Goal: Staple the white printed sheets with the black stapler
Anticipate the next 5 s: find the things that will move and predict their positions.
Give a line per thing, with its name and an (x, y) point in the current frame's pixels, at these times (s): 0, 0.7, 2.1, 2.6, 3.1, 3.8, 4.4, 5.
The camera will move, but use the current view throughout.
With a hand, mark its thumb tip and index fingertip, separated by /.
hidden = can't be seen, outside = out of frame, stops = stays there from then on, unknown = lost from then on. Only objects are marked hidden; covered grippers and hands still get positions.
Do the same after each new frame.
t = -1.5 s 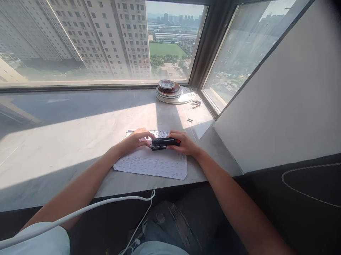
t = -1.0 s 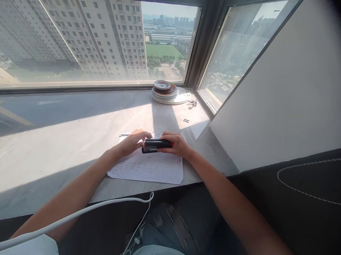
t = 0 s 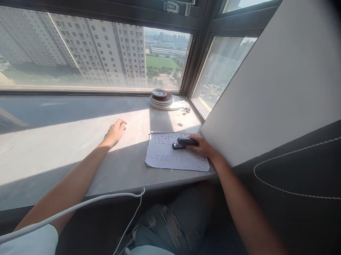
black stapler: (185, 143) (183, 142) (165, 143) stops
white printed sheets: (177, 152) (177, 151) (176, 155) (134, 158) (114, 155) (157, 152) (160, 155) (160, 155)
left hand: (123, 125)/(126, 125) (126, 126)/(126, 127) (127, 129)/(128, 130) (85, 125)/(89, 126) unknown
right hand: (186, 146)/(186, 142) (185, 145)/(183, 139) (182, 131)/(177, 125) (154, 132)/(149, 125) (138, 131)/(131, 124) (177, 133)/(172, 126) (178, 130)/(177, 129) (182, 130)/(180, 133)

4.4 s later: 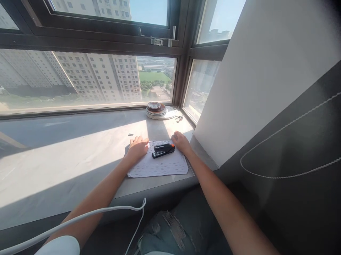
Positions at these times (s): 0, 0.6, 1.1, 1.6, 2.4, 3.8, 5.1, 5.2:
left hand: (147, 146)/(148, 146) (158, 155)/(159, 146) (160, 158)/(162, 149) (160, 156)/(161, 151) (160, 155)/(157, 152) (117, 172)/(118, 160) stops
right hand: (174, 137)/(173, 136) (177, 136)/(175, 139) (167, 150)/(167, 146) (171, 142)/(170, 146) (171, 140)/(172, 146) stops

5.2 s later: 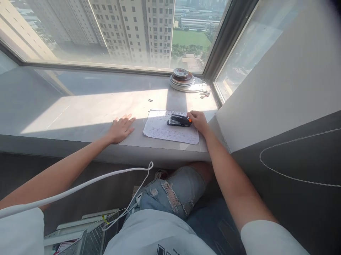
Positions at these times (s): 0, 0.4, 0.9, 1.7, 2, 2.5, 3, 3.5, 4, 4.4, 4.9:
black stapler: (180, 120) (180, 120) (179, 120) (180, 119) (180, 118) (179, 119) (179, 118) (174, 118) (181, 117) (205, 121) (202, 121)
right hand: (188, 113)/(188, 119) (188, 112)/(188, 119) (180, 124)/(184, 122) (180, 122)/(184, 122) (180, 122)/(186, 122) (179, 122)/(185, 122) (179, 123)/(183, 120) (180, 122)/(179, 117) (187, 120)/(185, 113) (209, 126)/(209, 118) (207, 125)/(207, 118)

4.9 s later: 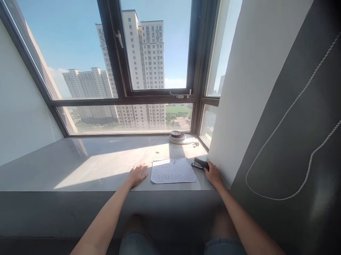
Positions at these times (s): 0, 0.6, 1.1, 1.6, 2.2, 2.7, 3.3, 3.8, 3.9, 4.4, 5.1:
black stapler: (200, 164) (199, 163) (199, 163) (201, 163) (172, 165) (172, 166) (169, 168) (173, 169) stops
left hand: (148, 173)/(148, 166) (148, 173)/(149, 167) (148, 173)/(148, 167) (148, 173)/(150, 168) (148, 174)/(150, 168) (149, 174)/(150, 169) (162, 174)/(162, 168) (166, 175)/(164, 171) (165, 175)/(164, 170) (164, 174)/(161, 165) (165, 174)/(162, 166)
right hand: (205, 167)/(204, 162) (201, 167)/(199, 159) (201, 167)/(201, 160) (200, 164)/(201, 162) (173, 168)/(173, 165) (173, 168)/(172, 165) (170, 171)/(169, 166) (177, 167)/(175, 165) (180, 164)/(176, 166) (180, 163)/(177, 166) (176, 170)/(175, 167)

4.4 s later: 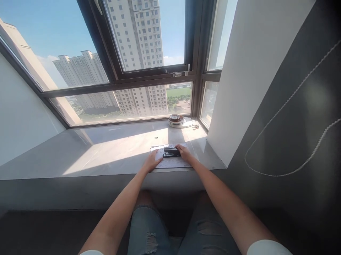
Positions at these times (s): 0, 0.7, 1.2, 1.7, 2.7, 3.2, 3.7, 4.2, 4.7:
left hand: (162, 158)/(159, 149) (163, 157)/(160, 150) (159, 147)/(163, 148) (161, 147)/(162, 147) (175, 160)/(175, 165) (150, 153)/(148, 151) (146, 157)/(142, 154) (145, 157)/(142, 154) (152, 142)/(156, 138)
right hand: (177, 147)/(175, 149) (174, 154)/(173, 150) (177, 151)/(173, 149) (177, 150)/(175, 147) (173, 162)/(172, 161) (186, 141)/(188, 143) (188, 137)/(189, 136) (191, 139)/(193, 136) (194, 143)/(194, 143)

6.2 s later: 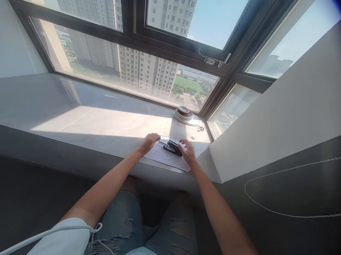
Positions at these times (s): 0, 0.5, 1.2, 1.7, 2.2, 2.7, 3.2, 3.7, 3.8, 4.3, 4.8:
left hand: (158, 140)/(161, 141) (160, 146)/(158, 146) (154, 141)/(158, 142) (155, 140)/(157, 140) (161, 140)/(162, 141) (162, 139)/(162, 140) (162, 140)/(163, 141) (160, 142)/(162, 140) (160, 143)/(161, 138) (164, 148)/(167, 140) (150, 142)/(152, 139)
right hand: (180, 144)/(180, 142) (173, 149)/(175, 148) stops

